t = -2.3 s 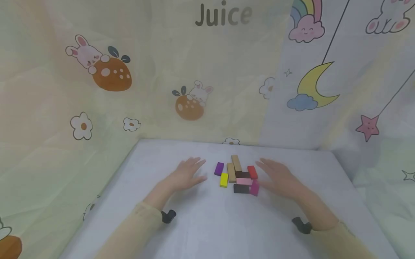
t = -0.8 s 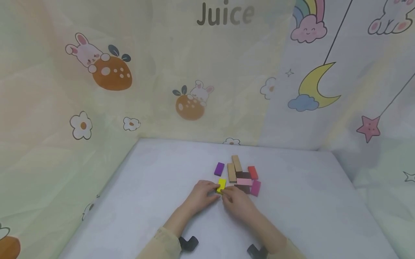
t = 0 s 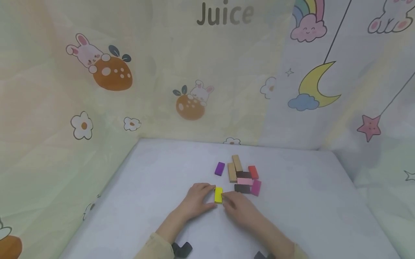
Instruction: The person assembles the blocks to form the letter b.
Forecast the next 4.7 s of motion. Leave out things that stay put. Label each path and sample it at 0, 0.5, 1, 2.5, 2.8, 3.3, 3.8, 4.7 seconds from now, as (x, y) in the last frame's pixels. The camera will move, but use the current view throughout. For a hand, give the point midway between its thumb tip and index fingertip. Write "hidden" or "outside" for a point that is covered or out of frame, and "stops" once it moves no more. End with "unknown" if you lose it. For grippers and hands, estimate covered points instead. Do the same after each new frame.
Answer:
purple block: (220, 168) (220, 168) (220, 168) (219, 168) (219, 170) (218, 179) stops
right hand: (223, 202) (232, 192) (227, 189) (223, 168) (222, 170) (221, 180) stops

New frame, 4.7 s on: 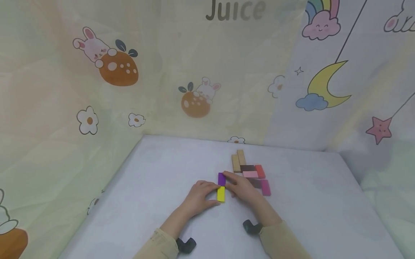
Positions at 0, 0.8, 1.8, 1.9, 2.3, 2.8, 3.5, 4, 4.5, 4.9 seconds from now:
plain wooden block: (236, 163) (236, 163) (236, 163) (236, 163) (232, 164) (230, 165) (230, 164) (229, 162) (223, 163) (223, 164)
right hand: (225, 180) (226, 179) (236, 173) (237, 172) (238, 170) (235, 167) (233, 163) (231, 161) (226, 163) (225, 165)

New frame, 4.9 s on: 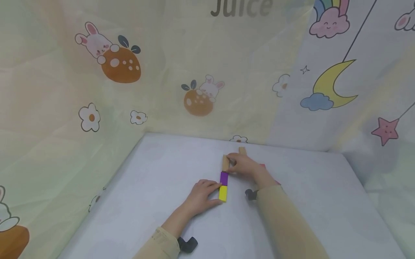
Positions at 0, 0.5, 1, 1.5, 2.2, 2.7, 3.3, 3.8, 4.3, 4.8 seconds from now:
plain wooden block: (243, 151) (243, 151) (243, 153) (242, 154) (241, 155) (241, 155) (236, 151) (230, 148) (226, 147) (226, 148)
red block: (263, 170) (263, 170) (272, 168) (278, 168) (283, 167) stops
dark brown block: (252, 166) (252, 166) (262, 163) (265, 162) (269, 158) stops
right hand: (227, 164) (233, 154) (245, 160) (247, 160) (245, 157) (244, 156) (238, 152) (232, 149) (229, 148) (228, 148)

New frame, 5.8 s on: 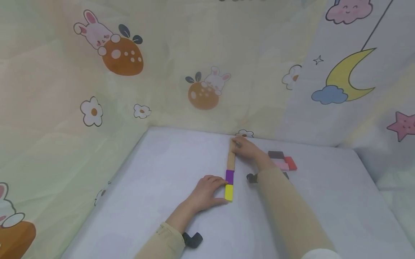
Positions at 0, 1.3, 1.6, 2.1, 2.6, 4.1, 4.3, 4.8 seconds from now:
magenta block: hidden (289, 183) (289, 183) (289, 183) (284, 185) (258, 181) stops
right hand: (235, 144) (237, 151) (247, 162) (282, 176) (284, 180) (257, 181) stops

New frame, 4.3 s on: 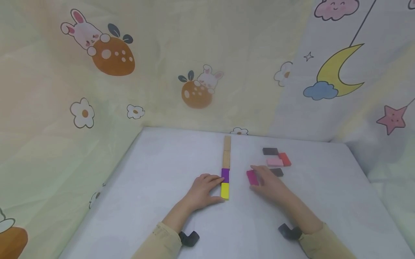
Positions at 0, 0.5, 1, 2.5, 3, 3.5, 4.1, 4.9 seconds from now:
magenta block: (252, 178) (251, 176) (251, 173) (240, 156) stops
right hand: (252, 178) (255, 178) (255, 177) (244, 158) (242, 158) (242, 158) (242, 159) (250, 160)

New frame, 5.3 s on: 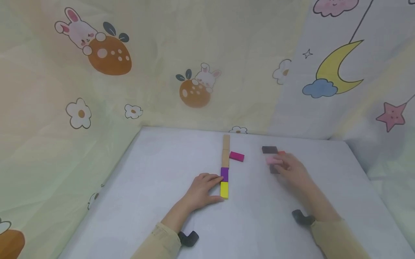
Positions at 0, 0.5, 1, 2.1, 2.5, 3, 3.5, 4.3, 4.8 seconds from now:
black block: (275, 169) (275, 169) (278, 169) (278, 169) (277, 168) (270, 168) (260, 167) (257, 161) (252, 162)
right hand: (276, 162) (286, 168) (285, 170) (285, 170) (285, 169) (278, 170) (266, 169) (262, 162) (259, 164)

